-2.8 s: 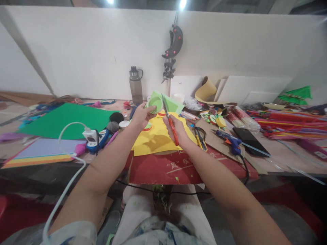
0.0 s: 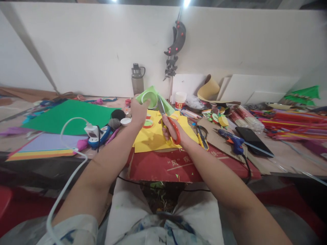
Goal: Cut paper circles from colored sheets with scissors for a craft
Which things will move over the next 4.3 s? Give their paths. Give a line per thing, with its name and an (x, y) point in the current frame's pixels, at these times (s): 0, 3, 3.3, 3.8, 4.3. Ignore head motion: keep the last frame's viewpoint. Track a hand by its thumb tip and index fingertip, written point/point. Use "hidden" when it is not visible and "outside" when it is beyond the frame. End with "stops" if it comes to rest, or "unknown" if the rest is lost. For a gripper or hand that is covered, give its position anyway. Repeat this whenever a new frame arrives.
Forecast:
right hand: (160, 112)/(160, 123) (164, 113)/(165, 119) (164, 113)/(165, 118) (164, 113)/(168, 120) (163, 113)/(168, 121)

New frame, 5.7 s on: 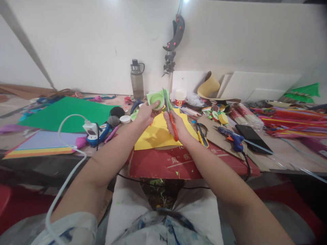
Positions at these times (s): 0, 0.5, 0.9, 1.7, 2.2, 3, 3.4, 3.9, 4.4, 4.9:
left hand: (162, 100)/(157, 99) (163, 100)/(158, 99) (162, 100)/(157, 99) (159, 102)/(154, 99) (157, 99)/(153, 97) (160, 102)/(155, 99) (158, 103)/(154, 100) (155, 99)/(152, 97) (162, 102)/(157, 100) (163, 103)/(157, 100)

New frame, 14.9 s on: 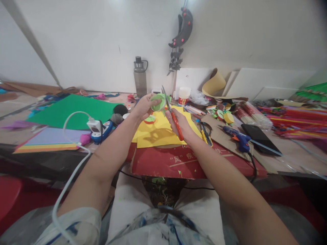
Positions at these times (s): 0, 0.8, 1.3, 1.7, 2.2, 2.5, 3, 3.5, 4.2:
light green paper with round rim: (158, 102) (156, 101) (157, 99) (159, 98) (157, 95) (156, 96) (158, 99) (157, 99) (155, 99)

